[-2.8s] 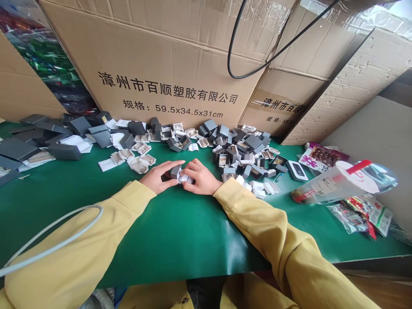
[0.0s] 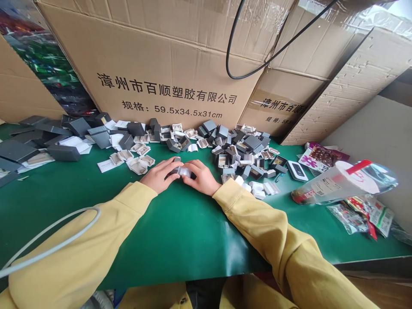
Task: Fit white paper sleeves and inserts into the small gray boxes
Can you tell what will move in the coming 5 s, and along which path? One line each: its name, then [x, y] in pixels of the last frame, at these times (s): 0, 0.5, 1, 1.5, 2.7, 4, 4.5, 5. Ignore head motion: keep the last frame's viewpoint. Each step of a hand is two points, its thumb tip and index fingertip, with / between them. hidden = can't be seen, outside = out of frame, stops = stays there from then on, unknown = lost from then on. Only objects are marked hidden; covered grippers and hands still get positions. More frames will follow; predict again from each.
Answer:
right hand: [183, 177]/[180, 168] [182, 177]/[179, 172] [179, 180]/[182, 177] [180, 179]/[183, 177] [183, 181]/[183, 179] [184, 177]/[181, 163] [189, 171]/[186, 161] [185, 170]/[185, 161]

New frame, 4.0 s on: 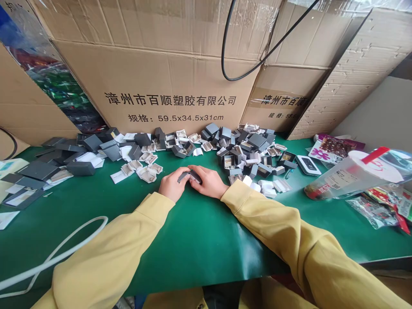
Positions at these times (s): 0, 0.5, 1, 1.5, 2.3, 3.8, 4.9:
small gray hinged box: [189, 176] [190, 174] [189, 172] [189, 171] [188, 177] [249, 148] [257, 141]
left hand: [187, 175]/[189, 170] [190, 179]/[189, 165] [186, 174]/[184, 164] [190, 177]/[187, 162] [193, 173]/[190, 173] [253, 145]/[252, 139] [256, 155]/[254, 147]
right hand: [192, 181]/[188, 167] [196, 175]/[193, 165] [192, 174]/[191, 166] [195, 171]/[192, 164] [195, 178]/[190, 175] [257, 153]/[254, 153] [265, 150]/[264, 146]

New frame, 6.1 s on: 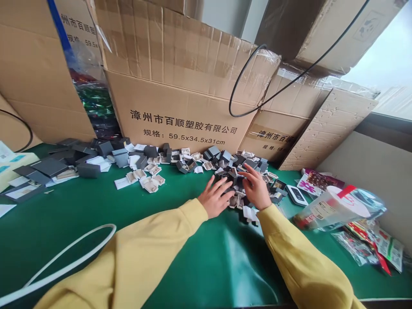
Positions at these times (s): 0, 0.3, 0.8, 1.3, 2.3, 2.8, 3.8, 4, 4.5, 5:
small gray hinged box: [182, 167] [183, 166] [185, 173] [183, 179] [182, 179] [192, 179] stops
white folded box insert: [212, 192] [208, 186] [202, 178] [198, 171] [193, 176] [193, 178] [192, 177] [194, 177] [193, 181] [192, 180]
left hand: [228, 203]/[234, 194] [184, 191]/[190, 188] [179, 170]/[181, 171] [184, 173]/[185, 171] [186, 174]/[184, 170] [190, 176]/[191, 169] [194, 182]/[192, 170] [194, 182]/[194, 170] [194, 181]/[194, 171] [198, 183]/[195, 173]
right hand: [246, 181]/[238, 174] [188, 169]/[187, 162] [188, 183]/[184, 179] [198, 174]/[197, 169] [196, 176]/[197, 170] [196, 177]/[199, 170] [196, 178]/[200, 175] [199, 176]/[201, 175] [200, 179]/[196, 178] [198, 180]/[195, 179]

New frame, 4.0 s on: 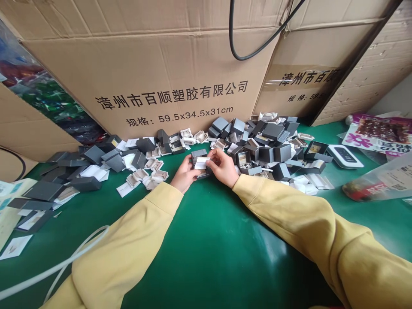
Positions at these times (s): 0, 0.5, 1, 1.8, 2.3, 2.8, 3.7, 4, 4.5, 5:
small gray hinged box: [200, 164] [202, 165] [202, 165] [202, 167] [201, 167] [200, 166] [196, 163] [194, 162] [191, 168] [193, 174]
white folded box insert: [202, 163] [202, 168] [200, 167] [200, 168] [200, 167] [200, 165] [195, 162] [194, 161] [192, 169] [194, 175]
left hand: [203, 171]/[199, 155] [202, 170]/[200, 157] [207, 170]/[202, 159] [206, 172]/[203, 159] [206, 172]/[203, 159] [206, 172]/[203, 159] [200, 167]/[196, 157] [199, 167]/[195, 157] [192, 160]/[189, 159] [197, 166]/[195, 162]
right hand: [207, 162]/[209, 160] [209, 165]/[204, 165] [208, 167]/[203, 166] [206, 164]/[208, 168] [206, 165]/[205, 166] [201, 170]/[198, 164] [202, 167]/[198, 159] [199, 170]/[196, 161] [204, 169]/[200, 168] [206, 160]/[205, 159]

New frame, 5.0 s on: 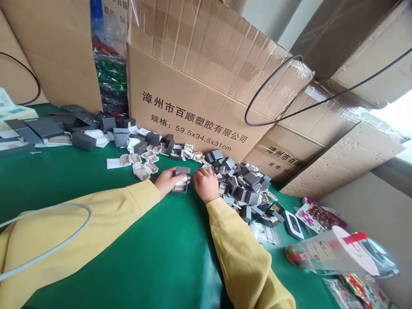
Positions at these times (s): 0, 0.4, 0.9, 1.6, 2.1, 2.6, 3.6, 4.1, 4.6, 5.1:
small gray hinged box: [182, 179] [182, 181] [166, 186] [165, 189] [102, 153] [119, 169] [121, 170] [117, 167] [122, 183] [183, 207]
white folded box insert: [182, 180] [182, 182] [165, 188] [165, 190] [106, 156] [122, 170] [122, 172] [117, 169] [121, 188] [183, 210]
white folded box insert: hidden hidden hidden hidden hidden hidden hidden [162, 130] [192, 154] [208, 171]
dark gray open box: [167, 144] [167, 144] [178, 150] [182, 155] [180, 156] hidden hidden hidden hidden hidden
left hand: [189, 174]/[187, 171] [188, 176]/[188, 174] [173, 182]/[173, 180] [173, 183]/[172, 181] [108, 146]/[111, 145] [126, 160]/[128, 158] [128, 165]/[132, 163] [126, 162]/[134, 161] [135, 181]/[141, 179] [195, 202]/[193, 199]
right hand: [197, 174]/[195, 173] [189, 155]/[188, 151] [177, 163]/[180, 151] [179, 167]/[184, 166] [143, 165]/[144, 162] [129, 146]/[137, 149] [146, 158]/[142, 152] [165, 122]/[156, 123] [196, 154]/[193, 148] [207, 166]/[207, 170]

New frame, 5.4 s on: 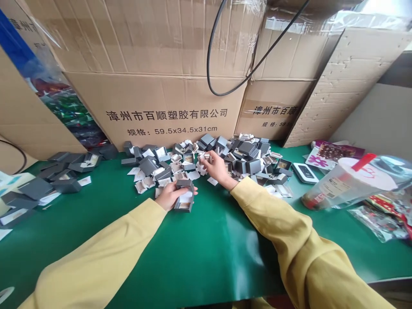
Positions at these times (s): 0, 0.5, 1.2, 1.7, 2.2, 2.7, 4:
small gray hinged box: [184, 196] [181, 196] [179, 187] [178, 187] [185, 186] [190, 182] [191, 183]
white folded box insert: [185, 197] [182, 197] [179, 183] [178, 184] [185, 187] [188, 185] [189, 184]
white folded box insert: [204, 159] [191, 156] [190, 158] [187, 156] [195, 171] [194, 176] [190, 178]
left hand: [191, 187]/[192, 185] [188, 187]/[191, 187] [184, 185]/[181, 176] [185, 189]/[182, 176] [184, 181]/[186, 171] [184, 177]/[188, 169] [184, 176]/[189, 171]
right hand: [203, 158]/[205, 158] [192, 159]/[188, 159] [194, 158]/[188, 158] [188, 157]/[192, 151] [198, 170]/[199, 163] [198, 176]/[196, 174] [198, 182]/[188, 177]

